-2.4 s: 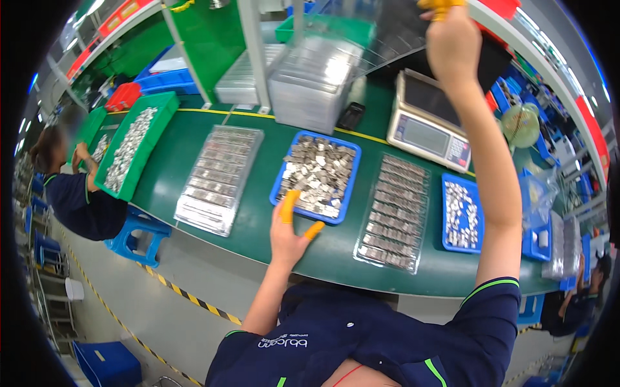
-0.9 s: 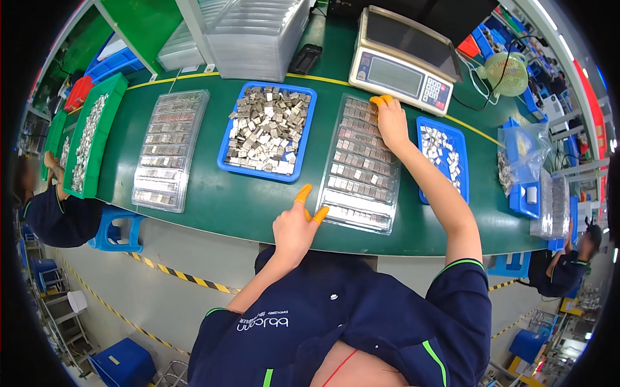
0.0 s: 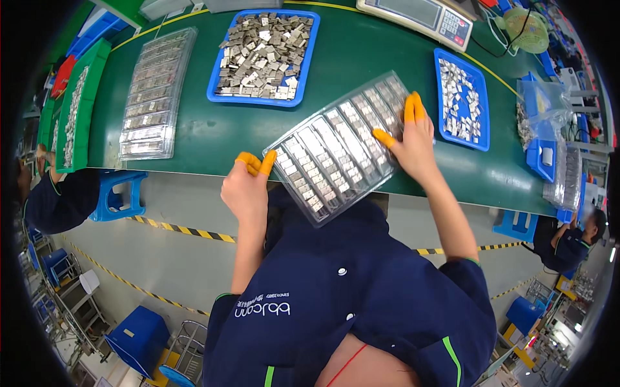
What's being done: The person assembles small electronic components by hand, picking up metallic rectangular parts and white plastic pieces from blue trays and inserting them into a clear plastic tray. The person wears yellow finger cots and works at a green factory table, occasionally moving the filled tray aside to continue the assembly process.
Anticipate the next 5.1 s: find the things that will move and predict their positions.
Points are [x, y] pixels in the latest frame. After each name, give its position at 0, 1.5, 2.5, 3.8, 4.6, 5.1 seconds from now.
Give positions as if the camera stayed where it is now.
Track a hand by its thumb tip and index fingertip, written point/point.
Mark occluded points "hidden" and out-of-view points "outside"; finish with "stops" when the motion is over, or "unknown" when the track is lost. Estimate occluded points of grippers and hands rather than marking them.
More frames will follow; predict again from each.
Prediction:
clear plastic tray lid: [341, 147] [346, 175] [154, 100] [158, 86] stops
clear tray filled with connectors: [341, 149] [346, 177] [151, 102] [157, 88] stops
left hand: [271, 158]/[254, 167] [278, 181]/[276, 167] [144, 153]/[152, 157] [186, 126]/[161, 128] [173, 132]/[137, 148] [168, 140]/[142, 150]
right hand: [377, 132]/[412, 99] [426, 196]/[420, 187] [175, 37]/[196, 28] [191, 25]/[200, 20] outside outside

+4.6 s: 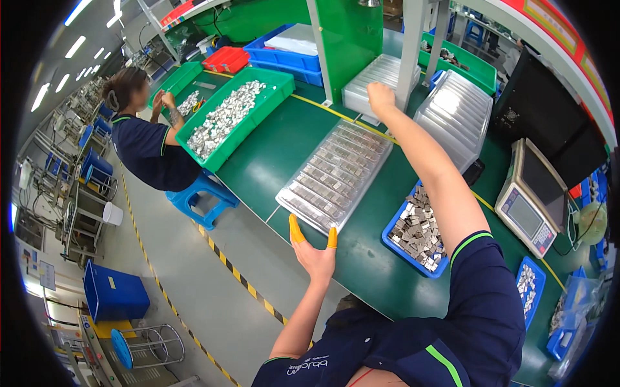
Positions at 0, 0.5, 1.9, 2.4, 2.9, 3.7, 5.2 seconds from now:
clear grooved plastic tray: [384, 75] [384, 75] [380, 75] [379, 79] [347, 103] [471, 283] [482, 278]
left hand: [332, 231]/[294, 218] [323, 233]/[296, 222] [319, 235]/[296, 222] [322, 233]/[299, 219] [315, 232]/[296, 220] [382, 233]/[379, 210] [459, 308]/[478, 289]
right hand: [374, 96]/[373, 93] [376, 96]/[373, 94] [367, 86]/[365, 80] [363, 77]/[361, 74] [340, 138]/[340, 132] [452, 328]/[454, 325] unknown

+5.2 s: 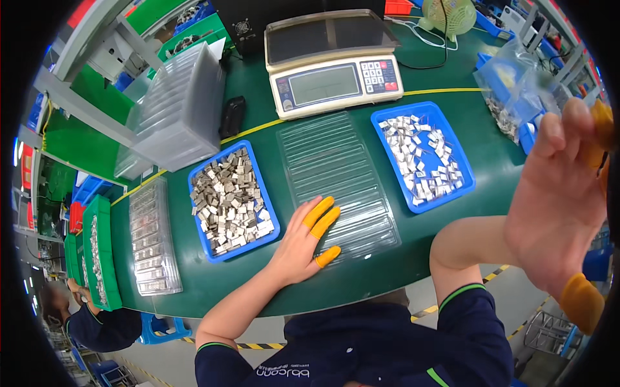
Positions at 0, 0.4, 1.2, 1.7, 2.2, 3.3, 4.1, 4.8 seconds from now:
small metal connector shell: hidden hidden hidden hidden hidden hidden [291, 202] [307, 213]
left hand: [338, 249]/[337, 212] [336, 254]/[336, 215] [326, 245]/[328, 212] [288, 213]/[259, 191] [301, 223]/[267, 185] [239, 188]/[234, 178] [289, 209]/[290, 191] [308, 227]/[305, 213]
right hand: [571, 297]/[590, 138] [550, 214]/[528, 82] [520, 183]/[504, 74] [462, 115]/[441, 43] [349, 119]/[344, 103] [414, 146]/[416, 139] [321, 200]/[316, 179] [324, 205]/[319, 190]

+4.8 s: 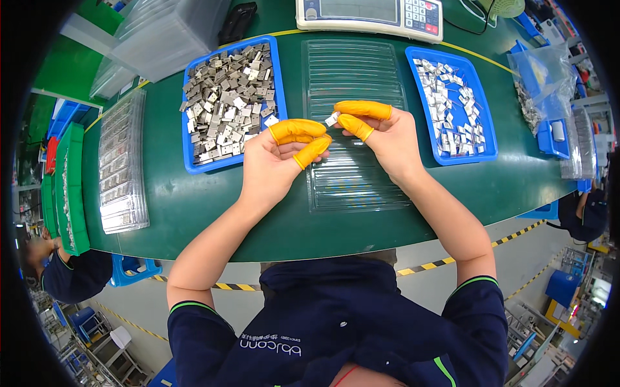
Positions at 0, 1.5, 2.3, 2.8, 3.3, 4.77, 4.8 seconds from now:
small metal connector shell: [323, 129] [339, 127] [312, 80] [306, 80] stops
left hand: [321, 146]/[318, 128] [329, 148]/[329, 132] [352, 255]/[347, 225] [354, 253]/[360, 211] [364, 246]/[374, 200] [210, 97]/[212, 85] [212, 93]/[214, 82]
right hand: [344, 123]/[339, 106] [351, 126]/[346, 116] [330, 84]/[326, 72] [322, 87]/[319, 78] [401, 53]/[400, 40] [479, 71]/[477, 61] [480, 69]/[479, 59]

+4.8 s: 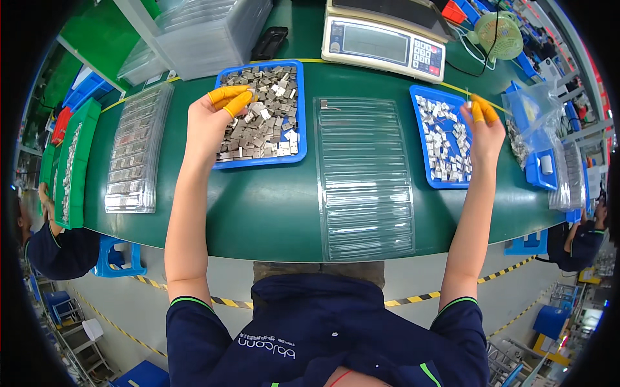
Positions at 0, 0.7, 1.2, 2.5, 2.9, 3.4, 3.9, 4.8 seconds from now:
small metal connector shell: [252, 92] [341, 160] [343, 161] [337, 155] [330, 143] [337, 144] [337, 155] [331, 161]
white plastic insert with leads: [469, 104] [352, 147] [350, 149] [349, 150] [348, 140] [341, 146] [342, 157] hidden
left hand: [243, 100]/[246, 91] [333, 169]/[338, 154] [335, 172]/[338, 156] [329, 163]/[332, 147] [325, 151]/[321, 128] [321, 151]/[318, 136] [326, 157]/[328, 145] [324, 159]/[322, 159]
right hand: [473, 107]/[473, 98] [361, 145]/[360, 121] [350, 153]/[344, 132] [345, 155]/[339, 140] [349, 149]/[342, 132] [344, 151]/[343, 138] [340, 164]/[338, 149] [336, 171]/[338, 143]

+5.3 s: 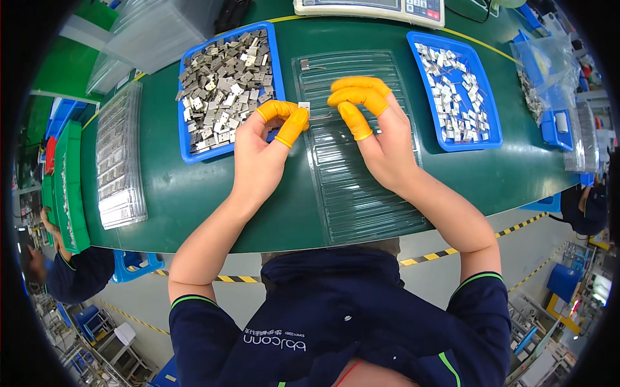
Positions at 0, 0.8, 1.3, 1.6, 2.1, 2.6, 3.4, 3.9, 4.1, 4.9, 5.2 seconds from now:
small metal connector shell: [304, 107] [317, 60] [311, 62] stops
small metal connector shell: hidden hidden hidden hidden hidden [246, 74] [316, 111] [318, 116] [323, 121] [320, 131] [316, 124]
white plastic insert with leads: hidden hidden hidden hidden hidden [441, 61] [329, 103] [330, 112] [333, 119] hidden hidden
left hand: [304, 118]/[302, 113] [362, 173]/[347, 115] [249, 94]/[253, 72] [234, 93]/[225, 85] [234, 93]/[226, 85] [239, 83]/[233, 70] [305, 117]/[305, 103] [309, 123]/[308, 110] [313, 129]/[312, 113] [327, 146]/[323, 133] [322, 139]/[323, 133]
right hand: [340, 118]/[335, 96] [337, 60]/[334, 51] [383, 32]/[380, 22] [443, 73]/[449, 57] [441, 72]/[446, 62] [444, 67]/[448, 59] [344, 114]/[337, 92] [338, 114]/[339, 100] [339, 125]/[338, 108] [345, 141]/[339, 124] [346, 139]/[334, 123]

